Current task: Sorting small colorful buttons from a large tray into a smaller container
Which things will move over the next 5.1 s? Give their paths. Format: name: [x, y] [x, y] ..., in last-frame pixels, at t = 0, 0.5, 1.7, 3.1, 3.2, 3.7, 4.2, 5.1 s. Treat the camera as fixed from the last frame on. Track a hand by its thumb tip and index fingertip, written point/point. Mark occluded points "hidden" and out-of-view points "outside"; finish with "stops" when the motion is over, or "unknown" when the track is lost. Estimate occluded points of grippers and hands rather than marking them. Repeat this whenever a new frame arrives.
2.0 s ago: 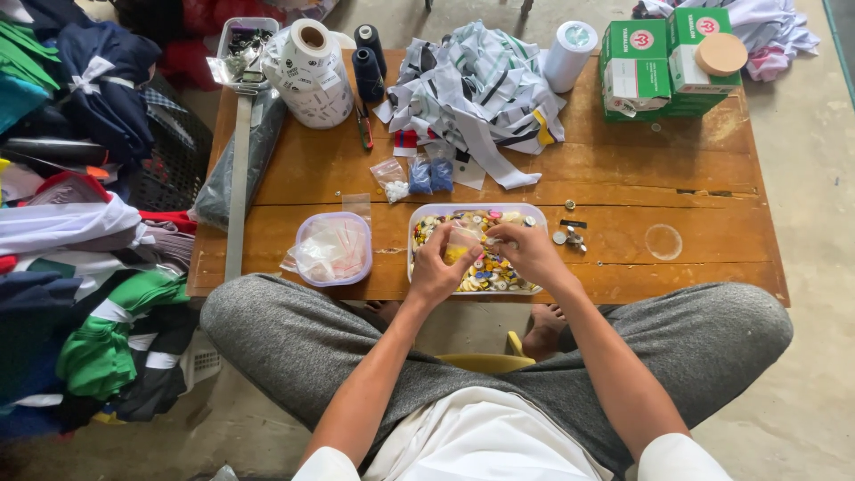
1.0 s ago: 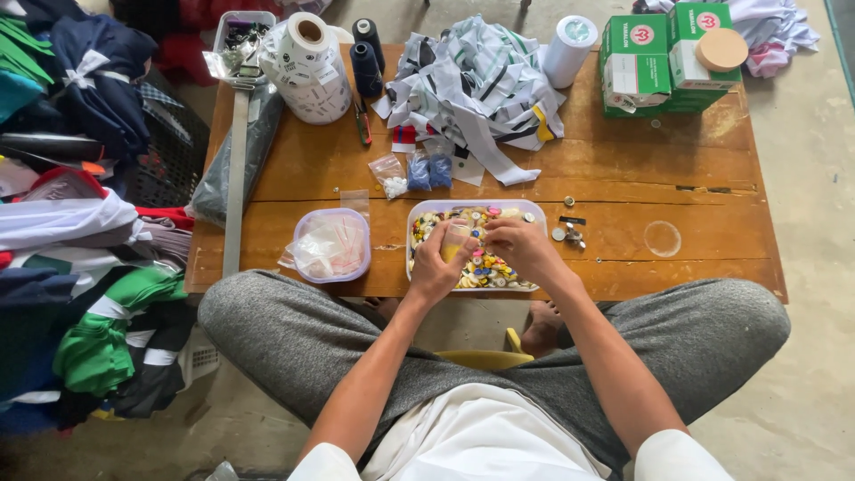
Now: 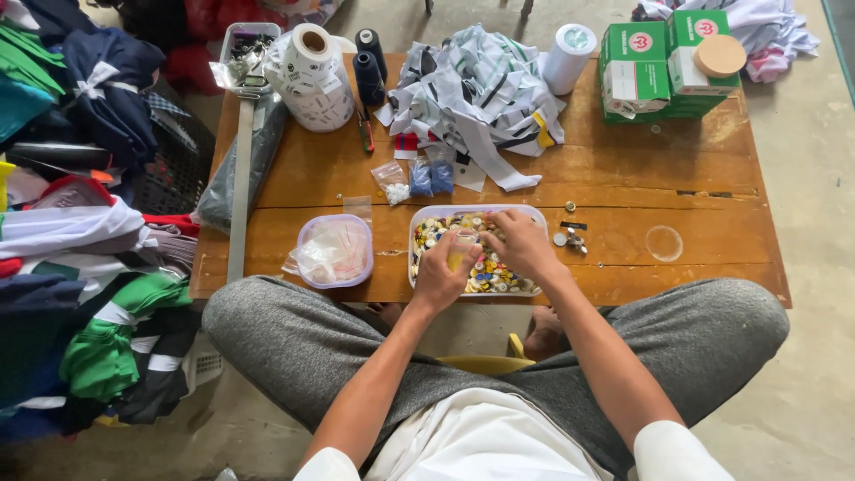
left hand: [485, 248]/[476, 237] [465, 237]/[455, 226] [473, 242]/[461, 228] [493, 263]/[478, 240] [492, 262]/[478, 240] [489, 255]/[472, 231] [476, 260]/[457, 223] [484, 251]/[467, 232]
right hand: [483, 238]/[485, 220] [481, 263]/[473, 250] [507, 226]/[490, 220] [479, 244]/[478, 235] [482, 239]/[478, 231] [476, 263]/[487, 260] [501, 240]/[489, 220] [495, 253]/[488, 243]

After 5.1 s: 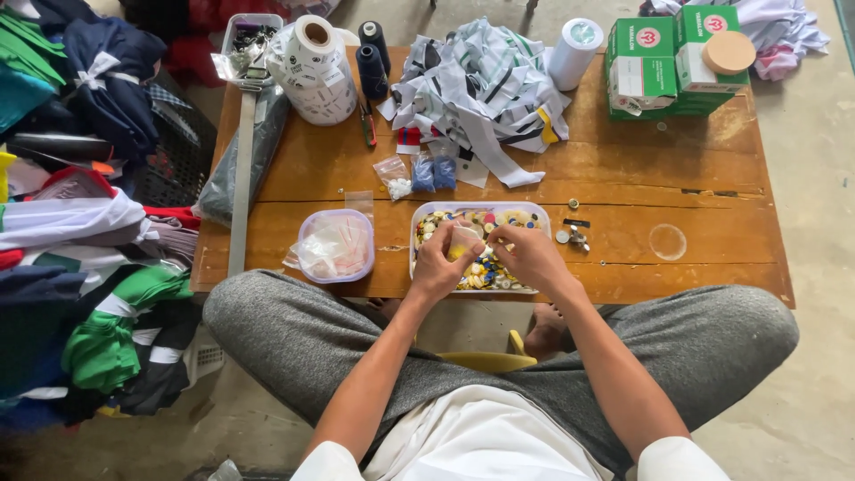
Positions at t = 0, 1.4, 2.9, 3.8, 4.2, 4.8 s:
left hand: [486, 247]/[469, 228] [491, 250]/[484, 239] [483, 253]/[467, 228] [478, 256]/[470, 236] [489, 257]/[477, 236] [467, 241]/[463, 237]
right hand: [496, 249]/[489, 239] [497, 233]/[478, 223] [483, 272]/[485, 248] [499, 248]/[488, 232] [498, 241]/[483, 225] [510, 231]/[492, 213]

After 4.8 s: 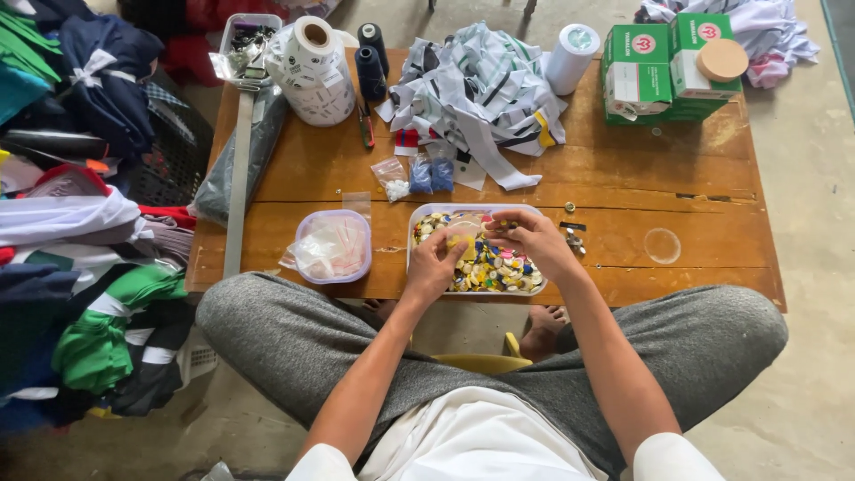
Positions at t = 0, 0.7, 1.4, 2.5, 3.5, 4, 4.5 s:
small clear zip bag of yellow buttons: [462, 239] [451, 244] [451, 240] [452, 239] [468, 247] [475, 253] [476, 242]
left hand: [466, 243]/[463, 239] [477, 242]/[460, 230] [467, 235]/[466, 232] [465, 234]/[468, 233] [488, 251]/[483, 241] [494, 262]/[485, 253] [489, 263]/[477, 237]
right hand: [509, 234]/[491, 215] [486, 248]/[486, 234] [496, 238]/[486, 229] [493, 249]/[486, 239] [500, 248]/[504, 237] [494, 238]/[489, 230] [490, 263]/[489, 254]

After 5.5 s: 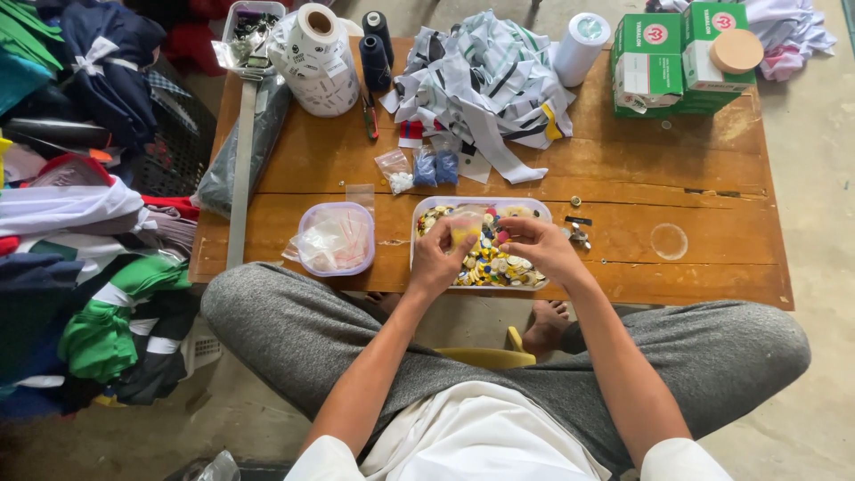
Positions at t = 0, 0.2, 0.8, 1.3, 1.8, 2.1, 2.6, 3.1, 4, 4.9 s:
small clear zip bag of yellow buttons: [464, 228] [466, 238] [480, 243] [482, 243] [474, 227] [465, 227] [465, 231] [464, 239] [476, 246] [474, 234]
left hand: [477, 236]/[466, 227] [491, 246]/[471, 227] [497, 247]/[495, 233] [498, 255]/[486, 241] [486, 240]/[475, 224] [472, 234]/[468, 224] [477, 234]/[466, 213] [490, 242]/[471, 216] [496, 253]/[486, 240] [483, 245]/[475, 239]
right hand: [500, 252]/[499, 220] [496, 255]/[492, 221] [499, 230]/[500, 218] [509, 225]/[503, 214] [488, 260]/[485, 248] [505, 236]/[495, 223] [504, 244]/[492, 222] [500, 234]/[495, 225] [495, 229]/[493, 226] [803, 338]/[817, 327]

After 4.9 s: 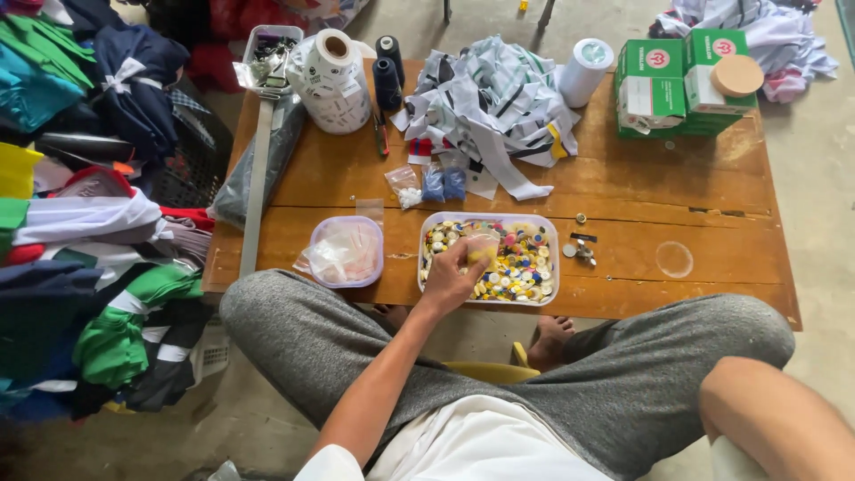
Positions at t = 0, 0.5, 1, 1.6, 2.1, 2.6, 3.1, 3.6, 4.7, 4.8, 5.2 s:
left hand: [489, 261]/[482, 255] [489, 258]/[481, 254] [493, 262]/[485, 256] [491, 252]/[477, 252] [487, 255]/[473, 257] [505, 267]/[490, 256] [505, 270]/[496, 258] [489, 252]/[486, 243] [484, 252]/[469, 247] [491, 253]/[474, 246] [493, 254]/[477, 241]

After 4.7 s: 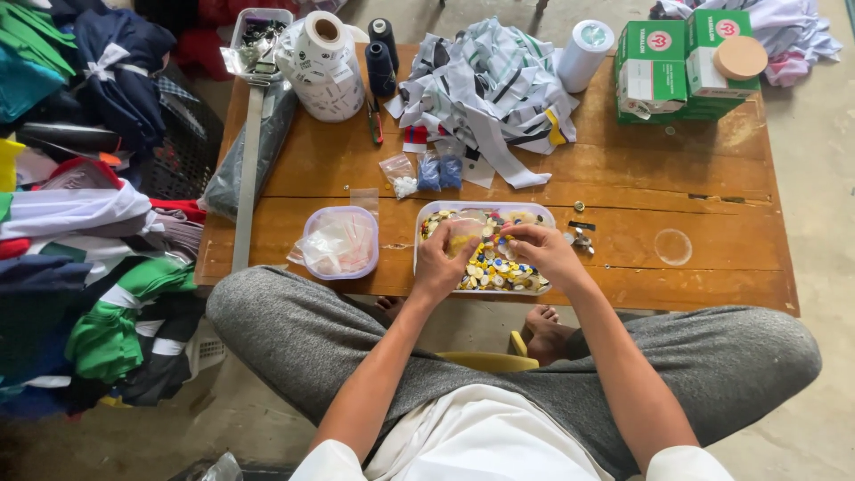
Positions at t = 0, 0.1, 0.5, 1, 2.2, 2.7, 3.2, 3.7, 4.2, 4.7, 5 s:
small clear zip bag of yellow buttons: [464, 235] [466, 239] [467, 241] [473, 241] [475, 234] [472, 242] [475, 242] [484, 248] [490, 241] [490, 238] [474, 230]
left hand: [479, 240]/[465, 235] [486, 241]/[470, 234] [489, 242]/[473, 229] [490, 238]/[483, 234] [490, 250]/[477, 234] [486, 249]/[473, 236] [491, 239]/[493, 231] [502, 251]/[501, 235] [502, 261]/[493, 239] [501, 253]/[488, 230] [486, 245]/[477, 225]
right hand: [511, 244]/[502, 228] [507, 243]/[501, 228] [506, 230]/[497, 224] [509, 233]/[504, 220] [508, 257]/[500, 243] [505, 252]/[502, 242] [506, 232]/[500, 220] [500, 234]/[496, 224] [519, 229]/[511, 220] [484, 263]/[483, 244] [511, 234]/[500, 222]

